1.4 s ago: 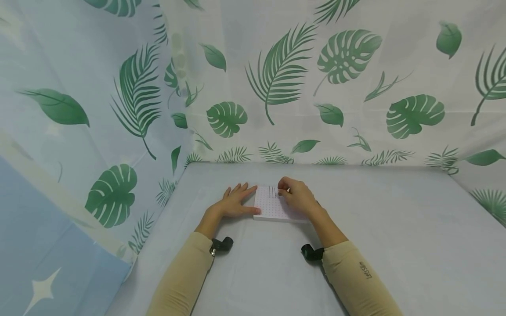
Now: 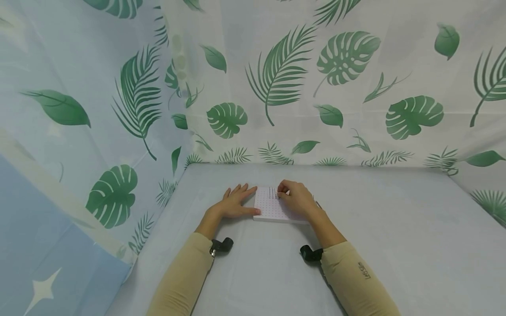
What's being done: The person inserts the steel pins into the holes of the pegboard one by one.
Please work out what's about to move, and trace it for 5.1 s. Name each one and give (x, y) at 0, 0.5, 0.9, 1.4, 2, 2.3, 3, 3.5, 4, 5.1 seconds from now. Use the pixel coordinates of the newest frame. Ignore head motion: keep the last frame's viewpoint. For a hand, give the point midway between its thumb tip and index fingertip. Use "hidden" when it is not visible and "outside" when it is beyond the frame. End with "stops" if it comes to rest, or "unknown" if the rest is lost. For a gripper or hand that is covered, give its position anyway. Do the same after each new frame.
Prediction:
thin steel pin: hidden hidden hidden (322, 208) (322, 208) (322, 208) (322, 208) (321, 206) (320, 203) (309, 188)
right hand: (286, 193) (292, 185) (302, 180) (314, 179) (322, 187) (326, 197) (328, 204) (329, 203) (329, 203) (317, 186)

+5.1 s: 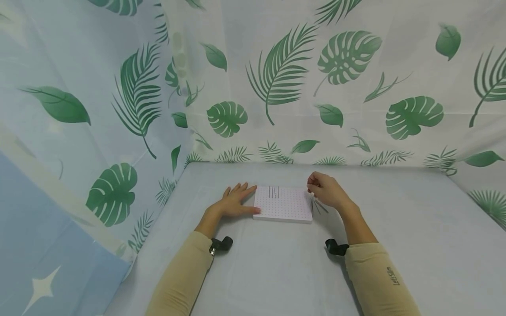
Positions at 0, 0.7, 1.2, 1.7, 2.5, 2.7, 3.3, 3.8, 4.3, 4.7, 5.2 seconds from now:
thin steel pin: (309, 188) (301, 187) (294, 187) (287, 189) (282, 192) stops
right hand: (316, 185) (309, 180) (303, 182) (295, 185) (290, 190) (290, 191) (291, 193) (290, 192) (296, 187) (308, 181) (315, 182)

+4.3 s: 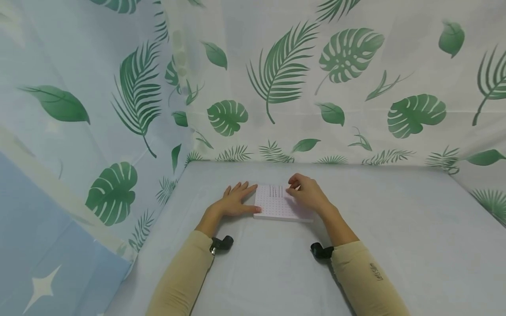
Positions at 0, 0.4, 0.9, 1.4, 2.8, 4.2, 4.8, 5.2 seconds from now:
thin steel pin: hidden hidden (324, 206) (324, 206) (321, 201) (309, 185) (298, 186) (289, 189)
right hand: (296, 187) (309, 180) (316, 181) (326, 192) (331, 202) (316, 183) (306, 182) (298, 188)

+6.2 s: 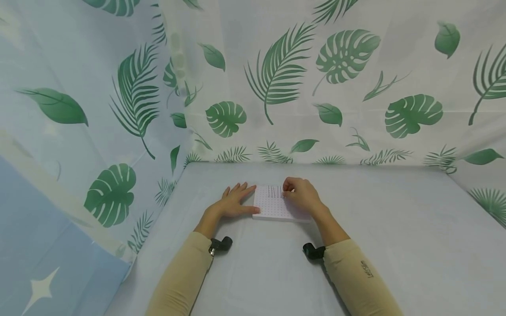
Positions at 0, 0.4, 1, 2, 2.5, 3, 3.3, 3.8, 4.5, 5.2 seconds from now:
thin steel pin: hidden hidden hidden (320, 205) (320, 205) (319, 203) (319, 201) (317, 194) (311, 185) (300, 185)
right hand: (292, 192) (292, 193) (294, 192) (320, 185) (325, 198) (327, 199) (327, 200) (326, 192) (319, 182) (308, 182)

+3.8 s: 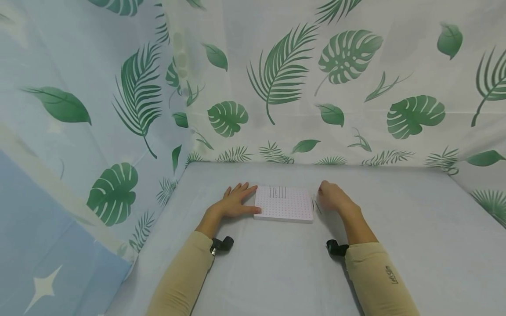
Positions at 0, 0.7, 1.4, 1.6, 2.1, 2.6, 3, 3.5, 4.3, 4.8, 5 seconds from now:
thin steel pin: (319, 195) (312, 185) (301, 185) (299, 187) (293, 189) (289, 192) stops
right hand: (328, 192) (321, 183) (310, 182) (307, 182) (302, 185) (299, 189) (297, 191) (297, 191) (307, 184) (316, 186) (320, 192)

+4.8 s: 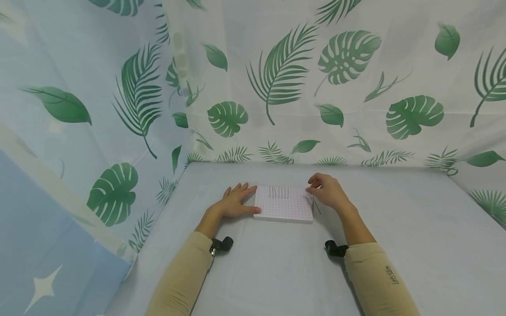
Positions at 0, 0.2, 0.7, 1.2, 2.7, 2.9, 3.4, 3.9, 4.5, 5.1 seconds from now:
thin steel pin: (318, 208) (318, 208) (318, 208) (317, 204) (313, 187) (306, 187) (299, 185) (294, 187) (291, 191) (291, 193)
right hand: (316, 186) (319, 192) (325, 203) (326, 201) (322, 186) (316, 185) (307, 182) (302, 183) (299, 189) (299, 193)

